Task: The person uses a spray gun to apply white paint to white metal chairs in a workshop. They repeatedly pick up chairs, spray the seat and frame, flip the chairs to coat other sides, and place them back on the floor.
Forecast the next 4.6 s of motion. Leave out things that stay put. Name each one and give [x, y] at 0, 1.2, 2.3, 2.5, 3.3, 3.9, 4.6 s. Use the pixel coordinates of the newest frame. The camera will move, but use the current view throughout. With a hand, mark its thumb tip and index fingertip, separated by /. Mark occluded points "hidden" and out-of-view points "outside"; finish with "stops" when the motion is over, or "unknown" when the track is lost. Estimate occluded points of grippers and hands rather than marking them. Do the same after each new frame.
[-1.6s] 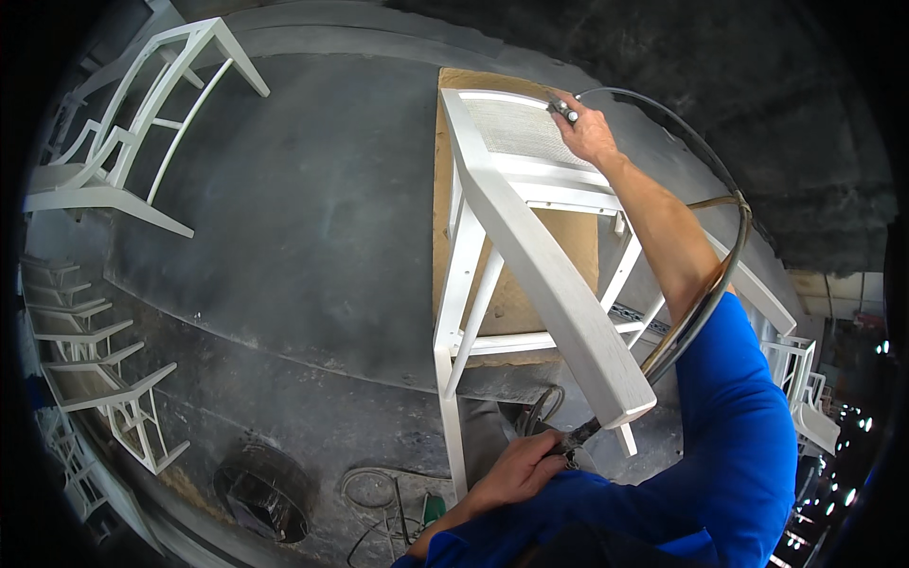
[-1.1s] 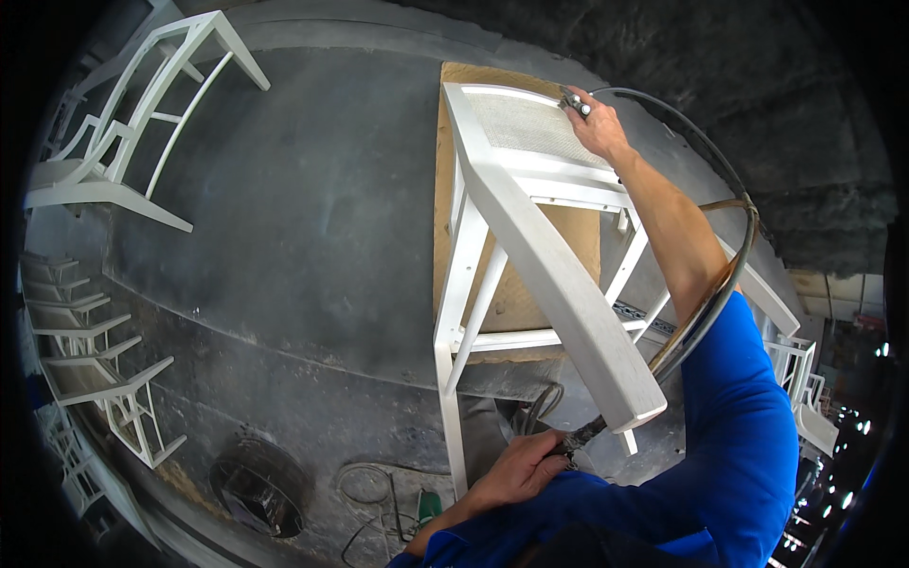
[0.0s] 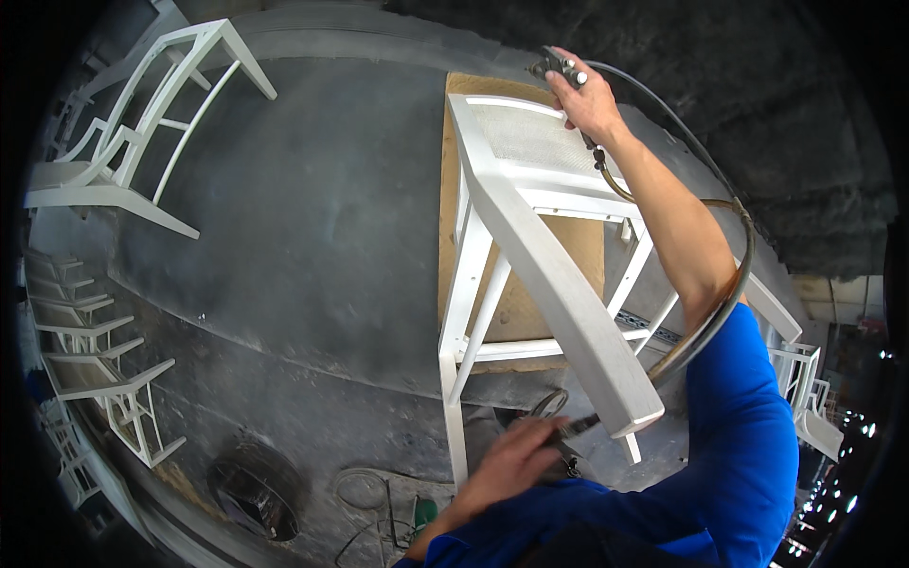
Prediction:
spray gun: [560, 68] [745, 32] [549, 123] [546, 120] [580, 113] [598, 111] [719, 401]
spray gun hose: [710, 327] [747, 389] [708, 334] [701, 321] [716, 324] [734, 394] [726, 540]
left hand: [558, 449]/[560, 423] [348, 344]/[338, 329] [550, 454]/[553, 440] [550, 453]/[551, 438] [558, 452]/[558, 437] [568, 467]/[573, 454] [596, 521]/[602, 517]
right hand: [548, 77]/[551, 53] [723, 12]/outside [545, 132]/[541, 104] [540, 130]/[536, 105] [573, 123]/[573, 99] [590, 129]/[581, 94] [709, 417]/[722, 382]

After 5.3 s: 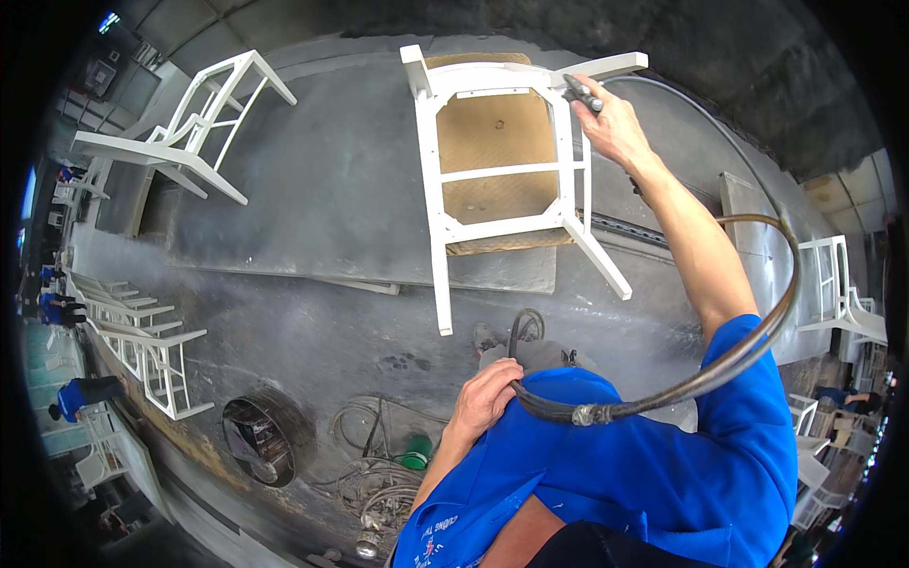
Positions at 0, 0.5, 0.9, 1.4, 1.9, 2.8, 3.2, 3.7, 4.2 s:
spray gun: [579, 94] [567, 106] [564, 106] [731, 151] [715, 162] [666, 194] [686, 146] [681, 210] [691, 154]
spray gun hose: [710, 378] [698, 377] [702, 358] [767, 340] [774, 326] [743, 306] [761, 309] [754, 324] [764, 316]
left hand: [516, 385]/[519, 371] [511, 390]/[515, 375] [540, 390]/[546, 375] [652, 359]/[658, 339] [675, 351]/[676, 333] [672, 343]/[678, 324] [670, 341]/[674, 323] stops
right hand: [574, 102]/[573, 75] [558, 115]/[559, 86] [555, 116]/[555, 88] [738, 153]/[720, 142] [716, 162]/[707, 143] [665, 198]/[656, 176] [685, 151]/[679, 128] [679, 213]/[672, 194] [690, 158]/[683, 136]

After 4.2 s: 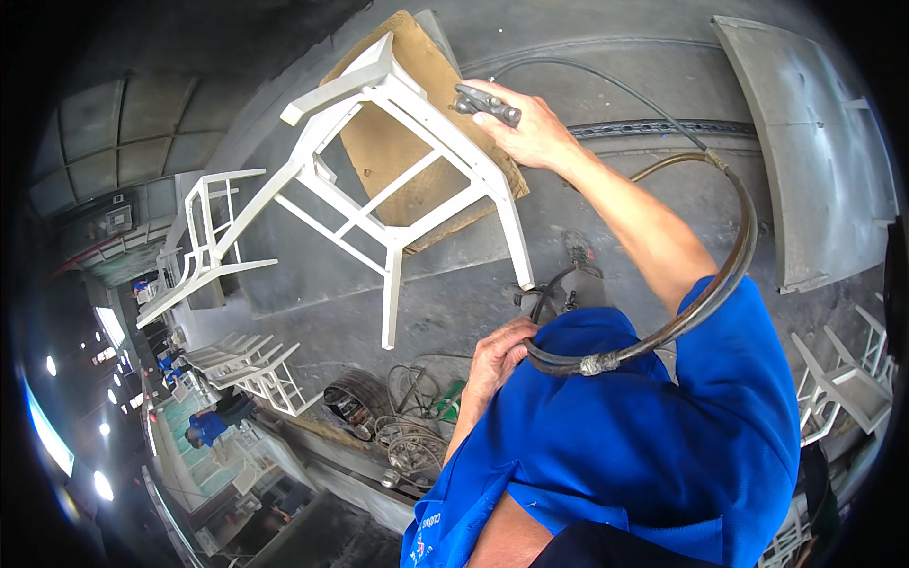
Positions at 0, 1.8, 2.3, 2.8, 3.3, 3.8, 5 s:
spray gun hose: [696, 312] outside outside outside outside hidden [797, 388]

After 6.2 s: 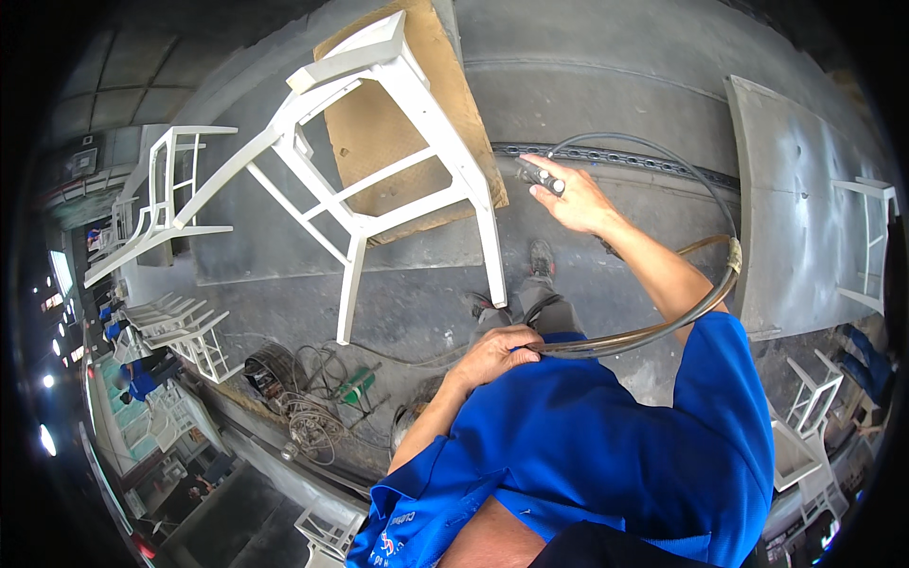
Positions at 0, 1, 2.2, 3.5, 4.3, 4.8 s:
spray gun: [540, 176] [517, 291] [449, 301] [293, 311] [252, 291] [259, 317]
spray gun hose: [668, 327] [591, 438] [460, 465] [305, 437] [270, 423] [271, 427]
left hand: [541, 360]/[541, 346] [497, 380]/[503, 364] [382, 427]/[388, 412] [276, 394]/[280, 383] [259, 382]/[263, 374] [258, 384]/[263, 376]
right hand: [535, 183]/[522, 148] [512, 302]/[495, 251] [440, 306]/[439, 278] [291, 317]/[290, 294] [252, 294]/[247, 274] [258, 316]/[252, 299]

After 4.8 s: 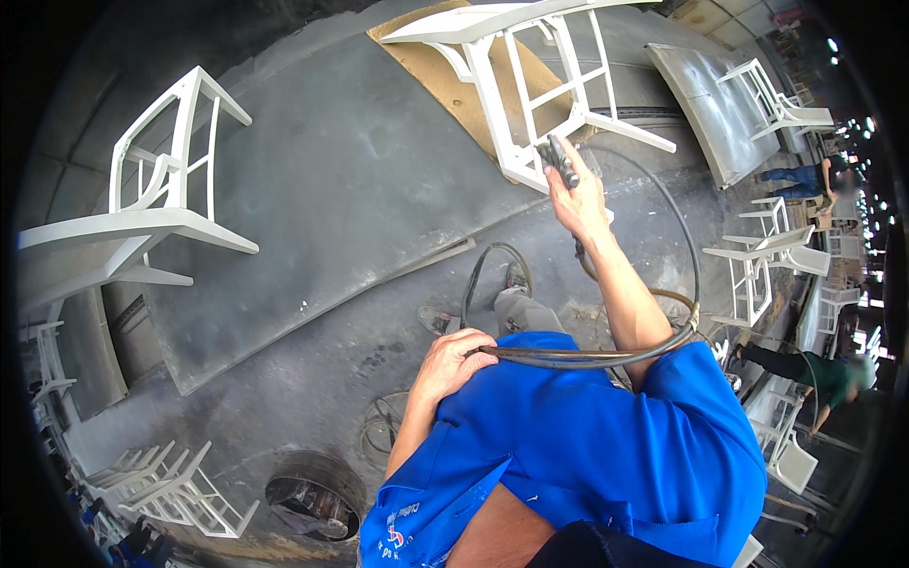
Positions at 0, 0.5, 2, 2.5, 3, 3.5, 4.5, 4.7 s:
spray gun: [560, 162] [556, 174] [642, 203] [687, 196] [650, 102] [582, 55] [673, 114] [636, 139]
spray gun hose: [604, 358] [599, 361] [727, 275] [680, 212] [668, 135] [618, 74] [675, 134] [634, 175]
white chair with mesh back: [525, 85] [525, 85] [525, 85] [525, 85] [525, 85] [504, 51] outside outside
left hand: [496, 359]/[492, 345] [490, 359]/[487, 345] [687, 263]/[689, 265] [590, 10]/[578, 5] [611, 16]/[609, 13] [415, 60]/[421, 80] unknown
right hand: [550, 168]/[557, 134] [548, 184]/[554, 153] [701, 125]/[709, 111] [702, 122]/[702, 108] [638, 26]/[634, 10] [600, 31]/[591, 29] [692, 50]/[680, 34] [588, 93]/[577, 66]

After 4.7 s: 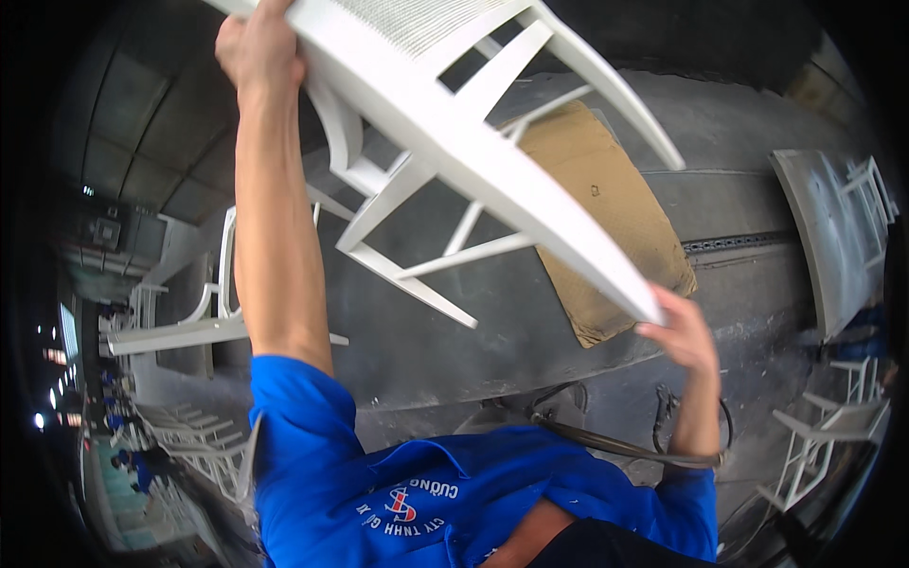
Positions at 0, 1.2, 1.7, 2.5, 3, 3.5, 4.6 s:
spray gun: [663, 405] [571, 374] [569, 370] [586, 360] hidden hidden hidden
spray gun hose: [632, 449] [588, 444] [597, 434] [630, 430] [460, 496] [494, 494] hidden
white chair with mesh back: [447, 128] [351, 200] [352, 206] [365, 208] [393, 177] [508, 140] [139, 318]
white chair with mesh back: [213, 305] [213, 305] [213, 305] [213, 305] [213, 305] [213, 305] [173, 296]
brown cardboard sheet: [604, 220] [601, 232] [590, 225] [628, 217] [742, 308] [614, 458] hidden
left hand: outside [163, 223]/[154, 225] [156, 235]/[145, 233] [221, 258]/[220, 253] [335, 238]/[301, 223] [464, 217]/[436, 177] [110, 278]/[106, 272]
right hand: [638, 332]/[641, 287] [639, 313]/[636, 336] [608, 309]/[617, 334] [667, 284]/[666, 279] [689, 435]/[702, 417] outside unknown

